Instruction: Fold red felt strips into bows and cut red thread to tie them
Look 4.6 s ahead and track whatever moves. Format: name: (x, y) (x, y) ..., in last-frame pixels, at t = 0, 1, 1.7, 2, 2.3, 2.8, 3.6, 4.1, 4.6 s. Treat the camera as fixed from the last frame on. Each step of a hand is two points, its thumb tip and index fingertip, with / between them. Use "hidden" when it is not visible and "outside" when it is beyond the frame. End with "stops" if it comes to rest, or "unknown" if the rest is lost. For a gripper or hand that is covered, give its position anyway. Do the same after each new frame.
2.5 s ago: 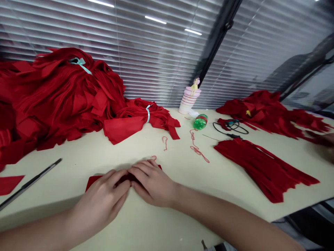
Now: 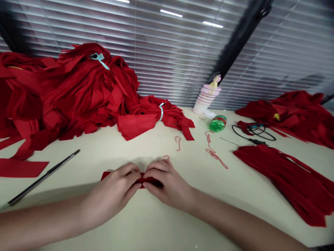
left hand: (138, 182)/(140, 185) (137, 180)/(135, 186) (137, 179)/(135, 185) (137, 179)/(135, 185) (135, 179)/(135, 185) (131, 182)/(134, 185) (106, 179)/(112, 186) (100, 175)/(103, 185) unknown
right hand: (145, 183)/(145, 182) (147, 181)/(146, 182) (172, 179)/(172, 184) unknown

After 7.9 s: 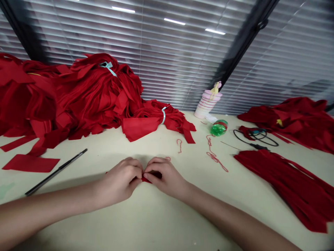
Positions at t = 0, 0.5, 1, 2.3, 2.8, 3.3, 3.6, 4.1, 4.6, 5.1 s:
red felt strip: (144, 178) (144, 178) (145, 180) (146, 183) (154, 191) (153, 200) (152, 196) (146, 184) (146, 185) (146, 190)
left hand: (139, 177)/(140, 185) (137, 178)/(138, 185) (139, 178)/(139, 188) (138, 181)/(141, 181) (141, 203)/(150, 198) (144, 198)/(151, 201) (142, 202)/(150, 195) (141, 182)/(144, 187) (138, 183)/(141, 186) (140, 187)/(145, 189)
right hand: (147, 175)/(147, 179) (147, 175)/(147, 177) (150, 176)/(148, 179) (152, 182)/(155, 180) (157, 192)/(160, 177) (156, 200)/(155, 181) (154, 195)/(155, 179) (169, 155)/(169, 157) (181, 150)/(180, 151) (196, 132)/(194, 136)

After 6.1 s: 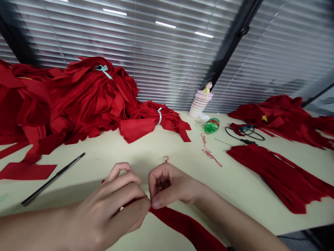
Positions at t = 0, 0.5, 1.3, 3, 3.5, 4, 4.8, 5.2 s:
red felt strip: (151, 208) (153, 209) (148, 198) (147, 212) (142, 174) (152, 217) (156, 235) (148, 189)
left hand: (141, 202)/(147, 212) (146, 202)/(148, 215) (138, 197)/(148, 199) unknown
right hand: (153, 209)/(153, 198) (149, 205)/(151, 199) (141, 183)/(150, 190) (151, 194)/(166, 213) (147, 194)/(168, 210) (161, 184)/(179, 204) (150, 182)/(170, 194) (150, 176)/(169, 188)

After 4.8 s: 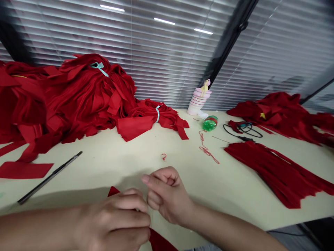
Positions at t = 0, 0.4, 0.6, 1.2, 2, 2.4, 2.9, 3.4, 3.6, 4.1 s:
red felt strip: (149, 231) (142, 186) (138, 172) (133, 204) (141, 175) (139, 171) (136, 168) (135, 170) (135, 165) (136, 179)
short red thread: hidden hidden hidden hidden (142, 180) (144, 184) (132, 186) (135, 179) (136, 176) hidden
left hand: (142, 226)/(141, 242) (137, 186)/(143, 193) (134, 172)/(137, 175) (135, 211)/(134, 214) (140, 177)/(140, 175) (138, 172)/(139, 170) (132, 172)/(134, 172) (133, 171)/(135, 174) (132, 169)/(133, 169) (134, 179)/(130, 185)
right hand: (143, 179)/(164, 191) (144, 173)/(163, 185) (144, 180)/(162, 190) (150, 224)/(165, 226) (149, 190)/(173, 202) (140, 217)/(159, 235) (140, 181)/(142, 192) (134, 180)/(135, 190) (138, 185)/(147, 195) (141, 187)/(145, 195)

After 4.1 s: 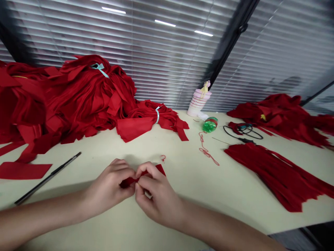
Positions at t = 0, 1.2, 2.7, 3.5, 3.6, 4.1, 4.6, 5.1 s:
red felt strip: (135, 181) (139, 201) (141, 173) (138, 176) (137, 177) (139, 185) (140, 184) (134, 167)
short red thread: hidden hidden (142, 175) (141, 179) (140, 180) (139, 182) hidden hidden
left hand: (133, 180)/(129, 187) (130, 203)/(137, 206) (138, 174)/(139, 175) (134, 180)/(136, 186) (132, 180)/(135, 187) (130, 190)/(137, 199) (124, 192)/(139, 187) (131, 170)/(133, 169)
right hand: (140, 188)/(144, 197) (135, 204)/(147, 210) (143, 184)/(154, 193) (145, 180)/(145, 187) (148, 179)/(145, 186) (145, 184)/(148, 190) (141, 181)/(147, 189) (140, 191)/(142, 201)

